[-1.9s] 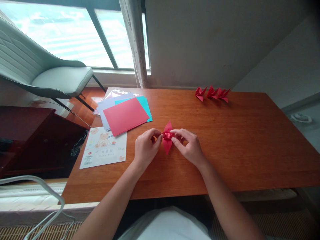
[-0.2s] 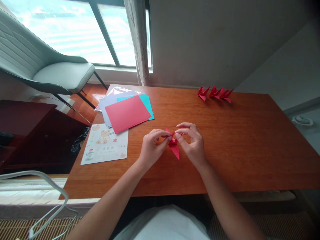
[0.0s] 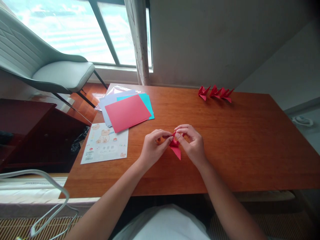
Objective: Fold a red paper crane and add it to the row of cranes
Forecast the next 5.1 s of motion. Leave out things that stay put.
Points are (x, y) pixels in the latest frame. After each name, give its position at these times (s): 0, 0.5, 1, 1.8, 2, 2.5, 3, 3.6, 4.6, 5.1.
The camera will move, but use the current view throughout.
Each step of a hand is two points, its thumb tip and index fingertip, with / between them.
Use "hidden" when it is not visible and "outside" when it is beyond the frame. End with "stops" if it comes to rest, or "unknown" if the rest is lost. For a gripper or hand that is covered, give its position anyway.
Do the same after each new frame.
red paper crane: (174, 145) (176, 151) (176, 153) (173, 154) (173, 154) (171, 155) (174, 156) (174, 156) (174, 154) (174, 153)
left hand: (173, 137)/(173, 139) (179, 142)/(177, 143) (178, 143)/(177, 144) (178, 145)/(175, 146) (179, 145)/(176, 146) (176, 145)/(175, 147) (181, 148)/(178, 150) (180, 147)/(178, 149) (180, 145)/(177, 147) (179, 144)/(177, 145)
right hand: (177, 134)/(175, 135) (179, 139)/(177, 139) (177, 140)/(174, 139) (177, 142)/(174, 143) (177, 142)/(175, 143) (178, 144)/(177, 144) (180, 146)/(180, 145) (179, 145)/(179, 144) (178, 142)/(178, 143) (177, 141)/(177, 142)

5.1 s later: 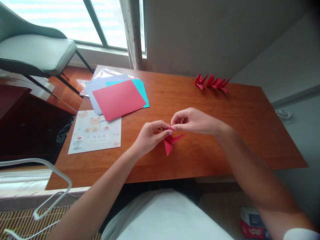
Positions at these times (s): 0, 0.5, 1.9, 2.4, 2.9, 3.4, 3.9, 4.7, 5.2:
left hand: (175, 132)/(173, 133) (174, 130)/(173, 131) (171, 126)/(169, 128) (172, 128)/(171, 129) (174, 131)/(172, 132) (174, 133)/(173, 132) (175, 132)/(174, 132) stops

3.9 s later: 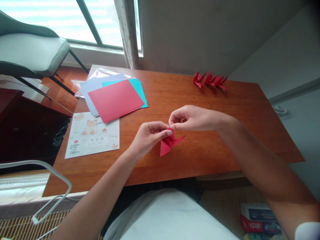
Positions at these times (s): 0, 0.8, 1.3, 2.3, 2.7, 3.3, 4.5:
left hand: (175, 133)/(173, 132) (174, 132)/(172, 133) (175, 134)/(174, 135) (173, 134)/(173, 135) (173, 130)/(171, 132) (169, 125)/(171, 128) (170, 126)/(171, 130)
right hand: (172, 130)/(175, 132) (173, 130)/(174, 130) (172, 131)/(175, 132) (171, 131)/(175, 133) (168, 115)/(172, 121) (171, 126)/(168, 127) (171, 126)/(170, 128)

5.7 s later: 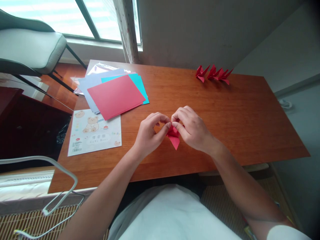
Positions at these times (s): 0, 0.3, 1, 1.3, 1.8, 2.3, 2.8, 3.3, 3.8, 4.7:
red paper crane: (174, 135) (173, 130) (173, 135) (172, 134) (173, 135) (171, 135) (171, 136) (174, 135) (175, 125) (181, 120)
right hand: (174, 122)/(175, 127) (178, 119)/(174, 121) (173, 123)/(174, 127) (173, 123)/(173, 127) (175, 123)/(174, 127) (174, 123)/(174, 126) (174, 125)/(175, 128) (174, 125)/(176, 127) (180, 120)/(180, 122) (186, 118)/(185, 119)

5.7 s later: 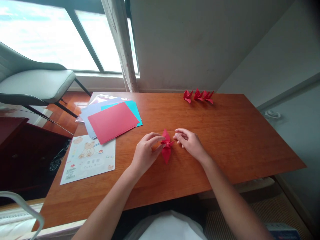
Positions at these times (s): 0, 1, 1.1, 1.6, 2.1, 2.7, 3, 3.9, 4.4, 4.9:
red paper crane: (166, 145) (169, 138) (169, 138) (169, 141) (170, 141) (170, 140) (170, 140) (172, 139) (160, 141) (160, 145)
left hand: (163, 144)/(166, 141) (168, 147)/(166, 149) (168, 148)/(166, 149) (167, 149)/(167, 152) (167, 152)/(164, 150) (165, 152)/(166, 144) (165, 158)/(168, 146) (165, 159)/(169, 159) (151, 142)/(158, 134) (151, 144)/(158, 131)
right hand: (174, 135)/(174, 132) (172, 129)/(172, 131) (172, 130)/(173, 130) (172, 131)/(173, 130) (173, 130)/(174, 128) (173, 131)/(171, 132) (170, 133)/(169, 135) (176, 128)/(176, 127) (164, 153)/(167, 161) (163, 159)/(168, 170)

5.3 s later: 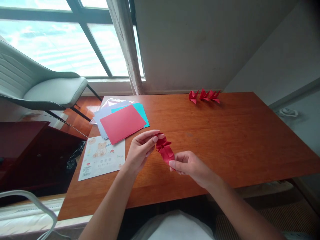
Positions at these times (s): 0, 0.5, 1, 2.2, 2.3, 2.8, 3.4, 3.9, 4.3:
red paper crane: (164, 147) (164, 150) (168, 147) (175, 146) (174, 148) (168, 155) (167, 162) (166, 151) (165, 145)
left hand: (159, 138)/(160, 131) (162, 140)/(165, 137) (164, 144)/(170, 140) (170, 149)/(169, 138) (167, 147)/(170, 138) (170, 145)/(168, 145) (169, 149)/(168, 149) (168, 147)/(168, 148) (165, 144)/(166, 143)
right hand: (168, 163)/(172, 172) (168, 164)/(172, 174) (176, 146)/(181, 157) (183, 131)/(181, 127) (182, 132)/(180, 127) (173, 140)/(169, 140) (178, 143)/(165, 147) (179, 149)/(164, 140) (183, 160)/(164, 140)

